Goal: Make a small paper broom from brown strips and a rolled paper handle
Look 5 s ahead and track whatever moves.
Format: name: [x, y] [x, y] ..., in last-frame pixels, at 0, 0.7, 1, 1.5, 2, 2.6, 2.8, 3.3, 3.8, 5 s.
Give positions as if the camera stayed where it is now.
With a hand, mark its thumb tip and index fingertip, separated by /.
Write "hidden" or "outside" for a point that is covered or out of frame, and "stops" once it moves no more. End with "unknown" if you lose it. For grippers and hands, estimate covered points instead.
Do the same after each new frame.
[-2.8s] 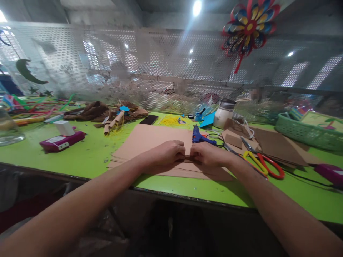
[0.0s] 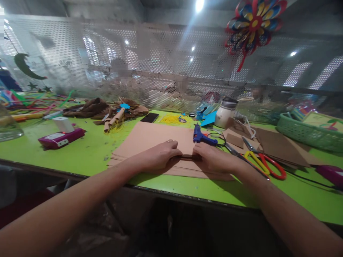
pleated brown paper strip: [186, 157] [182, 156] [177, 156] [181, 153] [187, 152] [187, 150] [189, 152] [187, 158] [188, 158] [196, 138]
left hand: [180, 159]/[182, 160] [185, 148]/[184, 154] [187, 145]/[182, 156] [189, 150]/[184, 156] [195, 151]/[188, 158] [182, 154]/[179, 156] [184, 154]/[184, 156] [185, 159]/[187, 161] [184, 159]/[180, 160] [188, 144]/[187, 149]
right hand: [196, 160]/[197, 160] [196, 159]/[196, 160] [196, 151]/[189, 152] [199, 148]/[191, 135] [194, 145]/[195, 149] [199, 143]/[203, 147] [196, 150]/[197, 155] [191, 157]/[196, 161] [193, 158]/[199, 163] [219, 126]/[200, 135]

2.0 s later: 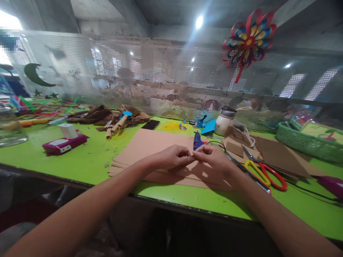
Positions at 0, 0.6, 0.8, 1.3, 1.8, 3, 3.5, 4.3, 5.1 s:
pleated brown paper strip: [188, 161] [188, 158] [190, 161] [188, 166] [189, 166] [197, 147] [202, 165] [182, 165] [186, 168]
left hand: [196, 159]/[189, 166] [183, 163]/[180, 164] [185, 162]/[184, 164] [186, 167]/[187, 169] [184, 167]/[181, 169] [189, 153]/[187, 157] [192, 171]/[194, 175] [183, 166]/[182, 168] [186, 167]/[185, 169]
right hand: [194, 154]/[196, 157] [200, 151]/[203, 156] [196, 159]/[198, 163] [191, 165]/[197, 169] [194, 167]/[200, 172] [219, 135]/[200, 144] [198, 177]/[191, 170] [183, 166]/[186, 168] [189, 167]/[189, 170]

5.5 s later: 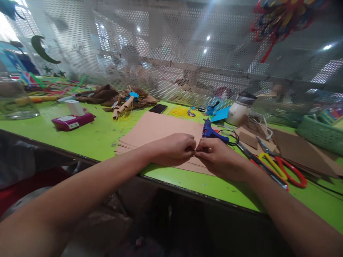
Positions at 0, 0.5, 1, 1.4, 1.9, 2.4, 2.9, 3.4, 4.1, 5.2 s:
left hand: [196, 152]/[192, 156] [195, 153]/[192, 155] [195, 153]/[192, 154] [196, 153]/[193, 157] [195, 154]/[191, 156] [191, 153]/[189, 156] [197, 153]/[193, 155] [191, 155]/[190, 157] [192, 153]/[190, 153] [184, 150]/[182, 152]
right hand: [196, 155]/[197, 157] [200, 155]/[198, 157] [200, 154]/[200, 157] [200, 155]/[200, 158] [206, 157]/[207, 159] [209, 159]/[208, 161] [201, 155]/[203, 159] [208, 158]/[206, 159] [197, 154]/[200, 156] [204, 157]/[207, 159]

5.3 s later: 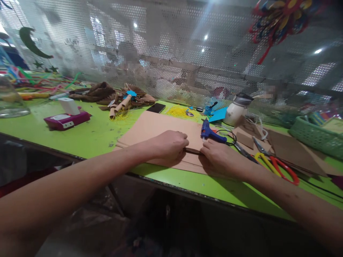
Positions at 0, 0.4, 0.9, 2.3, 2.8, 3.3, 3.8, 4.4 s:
pleated brown paper strip: [192, 151] [189, 147] [190, 149] [194, 132] [205, 117] [202, 120] [194, 121] [191, 124]
left hand: [184, 150]/[181, 151] [188, 150]/[184, 151] [184, 151]/[182, 151] [173, 123]/[181, 124] [203, 120]/[205, 117] [202, 122]/[207, 124] [194, 117]/[199, 123] [193, 122]/[197, 124]
right hand: [202, 158]/[206, 160] [192, 150]/[195, 153] unknown

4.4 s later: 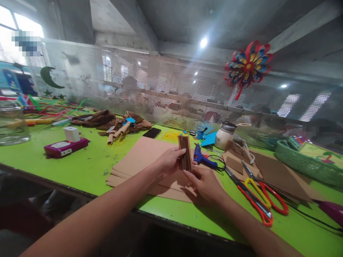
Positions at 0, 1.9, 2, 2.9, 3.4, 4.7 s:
pleated brown paper strip: [185, 153] [177, 146] [177, 144] [173, 140] stops
left hand: [187, 151]/[190, 152] [179, 148]/[180, 148] [178, 147]/[181, 147] [176, 143]/[180, 142] stops

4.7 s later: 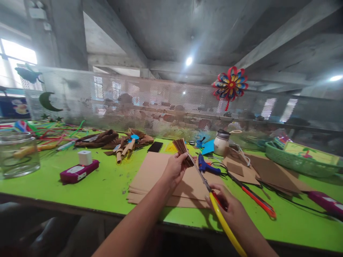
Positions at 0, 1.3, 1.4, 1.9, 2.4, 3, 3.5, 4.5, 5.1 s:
pleated brown paper strip: [184, 153] [187, 154] [187, 154] [188, 155] [191, 156] [191, 157] [194, 158] [194, 159] [196, 161]
left hand: [188, 154]/[188, 153] [190, 155]/[192, 155] [191, 156]/[192, 155] [192, 156]/[193, 156] [196, 158]/[197, 158] [197, 158]/[198, 157] [200, 160]/[201, 158] [200, 161]/[201, 161] [203, 163]/[204, 163]

